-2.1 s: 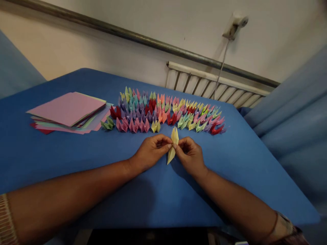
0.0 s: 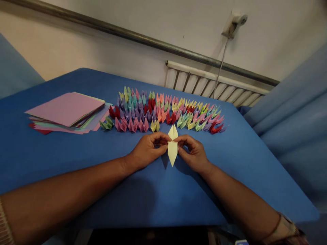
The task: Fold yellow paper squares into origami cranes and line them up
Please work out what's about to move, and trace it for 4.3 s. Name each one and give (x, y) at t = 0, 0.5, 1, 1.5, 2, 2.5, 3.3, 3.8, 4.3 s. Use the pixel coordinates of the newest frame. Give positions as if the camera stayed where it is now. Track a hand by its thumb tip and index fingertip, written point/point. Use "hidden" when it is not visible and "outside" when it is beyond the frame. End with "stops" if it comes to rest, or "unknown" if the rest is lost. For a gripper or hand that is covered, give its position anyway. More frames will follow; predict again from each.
left hand: (171, 147)/(171, 143) (172, 145)/(168, 146) (174, 147)/(169, 144) (172, 142)/(167, 150) (172, 145)/(167, 145) (172, 146)/(167, 145) (175, 149)/(171, 144) (175, 149)/(167, 147) (173, 145)/(170, 145)
right hand: (176, 147)/(175, 143) (173, 145)/(177, 147) (170, 147)/(175, 146) (173, 144)/(176, 149) (179, 141)/(176, 145) (174, 145)/(175, 148) (176, 146)/(176, 147) (173, 146)/(173, 150) (173, 147)/(176, 148)

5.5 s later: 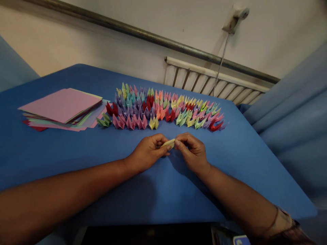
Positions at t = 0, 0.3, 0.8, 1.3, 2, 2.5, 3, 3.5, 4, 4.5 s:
left hand: (175, 147)/(170, 148) (172, 145)/(167, 144) (170, 145)/(168, 142) (167, 147)/(168, 142) (170, 144)/(167, 140) (170, 143)/(167, 141) (171, 145)/(168, 141) (169, 145)/(167, 140) (167, 146)/(168, 139) (167, 148)/(170, 144)
right hand: (177, 142)/(175, 145) (178, 139)/(178, 141) (178, 141)/(175, 140) (178, 141)/(175, 140) (177, 141)/(173, 138) (176, 142)/(172, 141) (175, 144)/(172, 142) (177, 144)/(173, 137) (177, 144)/(172, 145) (174, 144)/(172, 143)

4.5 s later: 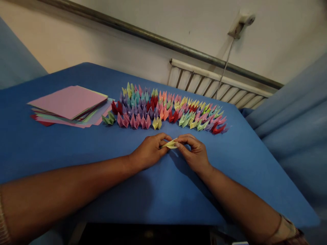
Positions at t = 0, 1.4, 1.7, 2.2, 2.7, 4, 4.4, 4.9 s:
pale yellow origami crane: (171, 144) (171, 152) (170, 145) stops
left hand: (169, 148)/(172, 144) (182, 156)/(176, 154) (177, 149)/(176, 146) (178, 147)/(177, 147) (179, 148)/(175, 150) (178, 146)/(173, 151) (178, 143)/(172, 150) (177, 143)/(173, 149)
right hand: (177, 144)/(175, 143) (173, 146)/(174, 151) (179, 140)/(176, 139) (178, 142)/(176, 141) (178, 146)/(177, 144) stops

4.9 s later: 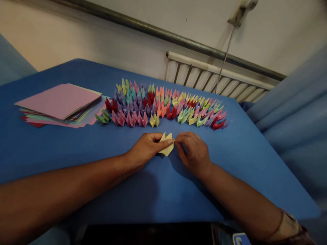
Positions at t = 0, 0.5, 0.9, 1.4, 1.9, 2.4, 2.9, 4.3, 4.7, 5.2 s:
right hand: (178, 143)/(175, 142) (177, 143)/(175, 140) (178, 142)/(177, 143) (178, 143)/(175, 143) (178, 144)/(174, 143) (177, 144)/(174, 143) (177, 144)/(173, 145) (173, 143)/(176, 150) (173, 144)/(174, 148) (172, 146)/(174, 148)

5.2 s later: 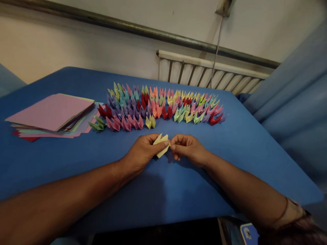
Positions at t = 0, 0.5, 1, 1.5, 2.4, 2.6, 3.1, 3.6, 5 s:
pale yellow origami crane: (162, 145) (162, 142) (162, 146) (162, 143) (167, 137) (168, 136) (167, 138) (171, 139) (167, 136)
left hand: (171, 143)/(167, 147) (170, 140)/(166, 144) (170, 139)/(167, 144) (170, 141)/(164, 145) (166, 134)/(167, 138) (167, 137)/(167, 138) (168, 142)/(165, 142) (169, 145)/(169, 134) (164, 137)/(164, 136)
right hand: (169, 146)/(172, 148) (165, 147)/(171, 148) (166, 150)/(170, 150) (165, 150)/(169, 150) (170, 142)/(173, 145) (173, 138)/(174, 142) (169, 144)/(171, 140) (173, 140)/(173, 141) (174, 136)/(174, 137)

